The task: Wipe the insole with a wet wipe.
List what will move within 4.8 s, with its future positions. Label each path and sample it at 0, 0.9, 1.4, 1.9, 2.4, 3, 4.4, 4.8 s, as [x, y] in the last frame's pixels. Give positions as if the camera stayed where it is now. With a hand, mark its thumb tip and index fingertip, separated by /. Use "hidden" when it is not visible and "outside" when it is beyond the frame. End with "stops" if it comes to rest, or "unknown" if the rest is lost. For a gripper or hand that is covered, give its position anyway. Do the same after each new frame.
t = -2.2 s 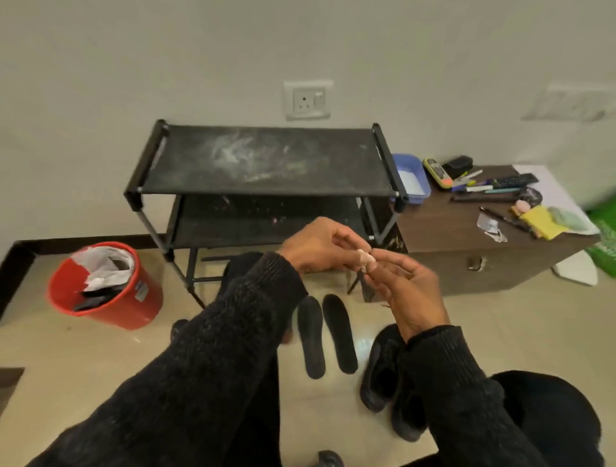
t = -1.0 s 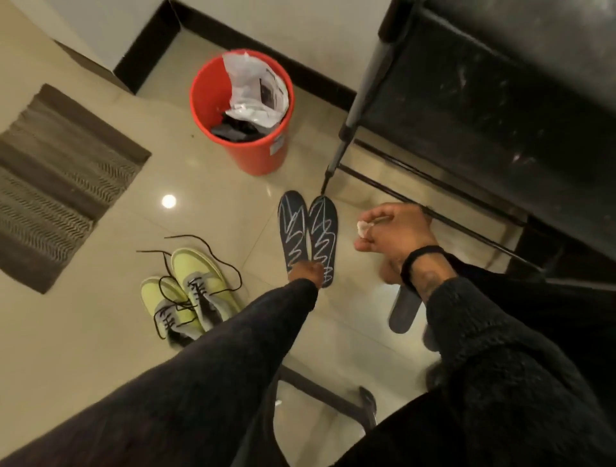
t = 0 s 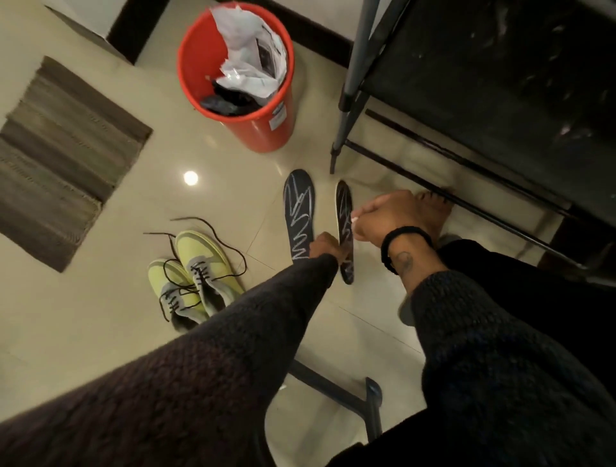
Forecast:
white wet wipe: [353, 219] hidden hidden outside outside hidden outside outside
black insole: [345, 231] outside hidden outside outside outside stops
left hand: [347, 242]/[333, 249] outside unknown

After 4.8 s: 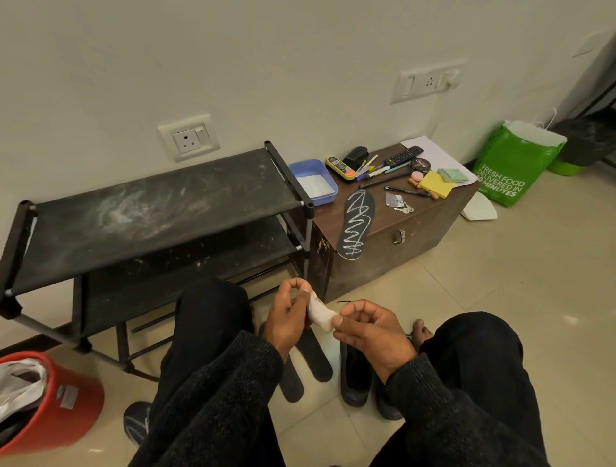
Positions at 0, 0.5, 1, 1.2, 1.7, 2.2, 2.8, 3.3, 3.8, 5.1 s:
white wet wipe: [321, 313] [307, 318] [321, 316] [356, 311] [348, 314] [320, 310] [343, 310] [356, 310] [355, 304] [330, 311]
left hand: [303, 286]/[307, 284] [294, 281]/[299, 283] [302, 279]/[301, 281] [340, 299]/[340, 316] [328, 297]/[333, 300] [291, 276]/[301, 288] [336, 292]/[338, 292] [343, 300]/[344, 277] [323, 300]/[326, 291] [323, 298]/[329, 298]
right hand: [334, 323]/[338, 315] [323, 323]/[316, 316] [337, 314]/[333, 316] [363, 288]/[353, 290] [356, 294]/[357, 302] [343, 307]/[336, 310] [363, 288]/[358, 297] [377, 289]/[376, 282] [367, 308]/[370, 289] [347, 305]/[362, 298]

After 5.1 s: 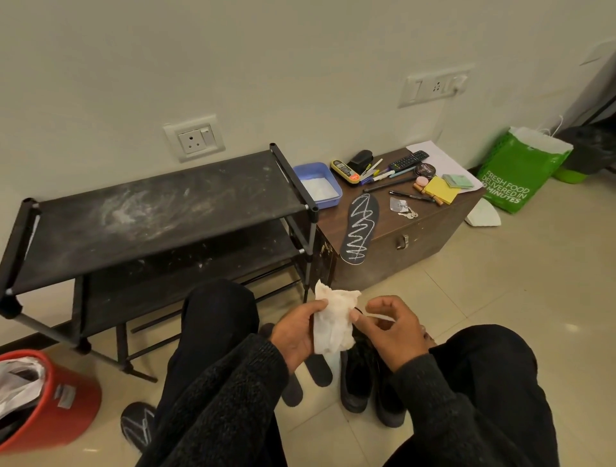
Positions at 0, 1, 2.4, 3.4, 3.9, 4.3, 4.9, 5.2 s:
white wet wipe: [334, 318] [353, 327] [368, 296] [370, 191] [368, 195] [350, 213] [361, 194] [352, 202]
left hand: [327, 304]/[333, 305] [345, 326]/[343, 306] [342, 283]/[347, 287] [360, 235]/[362, 219] [351, 246]/[357, 225] [354, 246]/[357, 225] [347, 238]/[355, 224] [349, 240]/[354, 226]
right hand: [351, 312]/[366, 306] [357, 333]/[361, 310] [370, 297]/[370, 283] [372, 191]/[368, 189] [369, 192]/[370, 191] [352, 217]/[351, 218] [364, 190]/[361, 190] [354, 201]/[352, 201]

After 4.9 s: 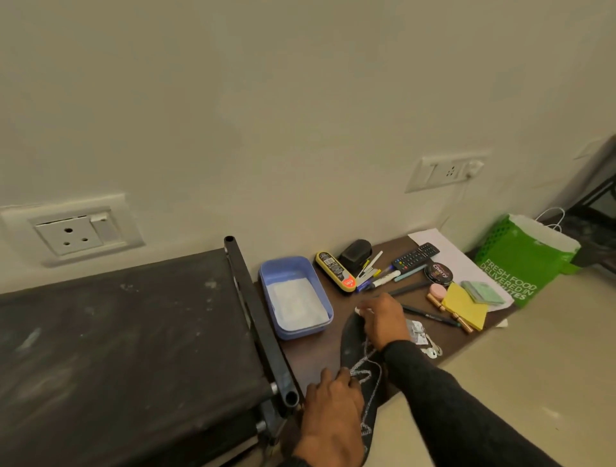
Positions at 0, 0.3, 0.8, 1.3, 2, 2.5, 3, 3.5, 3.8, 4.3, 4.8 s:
white wet wipe: [359, 311] [347, 326] [360, 336] [367, 350] [371, 322] [362, 306] [355, 334] [346, 347] [345, 381] [354, 359] [372, 321]
left hand: [342, 411]/[353, 375] [345, 413]/[351, 377] [352, 426]/[351, 379] [346, 428]/[351, 377] [344, 413]/[352, 374] [341, 427]/[351, 376] [351, 437]/[352, 373] [334, 453]/[341, 405] [340, 451]/[342, 395] [338, 432]/[339, 390] [346, 426]/[347, 390]
right hand: [363, 306]/[359, 304] [350, 326]/[346, 323] [363, 341]/[360, 339] [368, 362]/[368, 358] [376, 322]/[374, 320] [365, 304]/[362, 302] [359, 339]/[356, 335] [353, 346]/[348, 343] [352, 383]/[347, 383] [357, 365]/[354, 363] [379, 323]/[372, 321]

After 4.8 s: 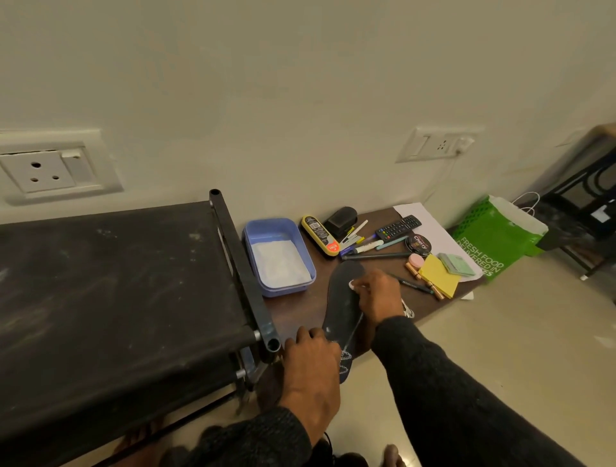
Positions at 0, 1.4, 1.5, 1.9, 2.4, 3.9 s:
white wet wipe: [352, 285] [356, 315] [359, 298] [339, 354] hidden hidden
left hand: [321, 375]/[325, 345] [320, 371]/[321, 349] [319, 370]/[322, 346] [314, 362]/[319, 345] [323, 365]/[323, 347] [319, 367]/[327, 347]
right hand: [359, 288]/[353, 285] [360, 316]/[355, 313] [364, 298]/[359, 295] [349, 360]/[340, 358] [344, 348]/[336, 347] [330, 359]/[324, 360]

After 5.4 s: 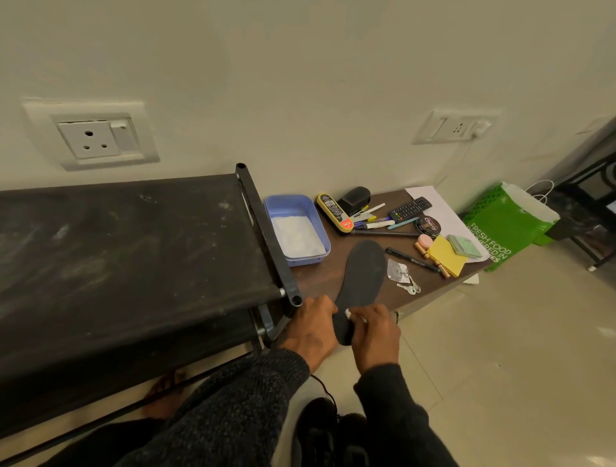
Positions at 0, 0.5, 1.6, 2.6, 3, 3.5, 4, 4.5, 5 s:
white wet wipe: [348, 314] [340, 307] [342, 343] [358, 317] [361, 303] [360, 303] [357, 291] [344, 311] hidden
left hand: [334, 334]/[331, 301] [339, 343]/[336, 309] [346, 355]/[342, 300] [343, 337]/[338, 295] [348, 335]/[339, 294] [349, 337]/[337, 296] [348, 337]/[336, 293] [346, 339]/[338, 301] [332, 333]/[334, 300]
right hand: [354, 318]/[348, 315] [349, 309]/[342, 308] [351, 341]/[344, 343] [366, 310]/[362, 303] [366, 301]/[360, 298] [363, 306]/[360, 305] [361, 291]/[357, 288] [351, 313]/[344, 310] [336, 332]/[330, 331]

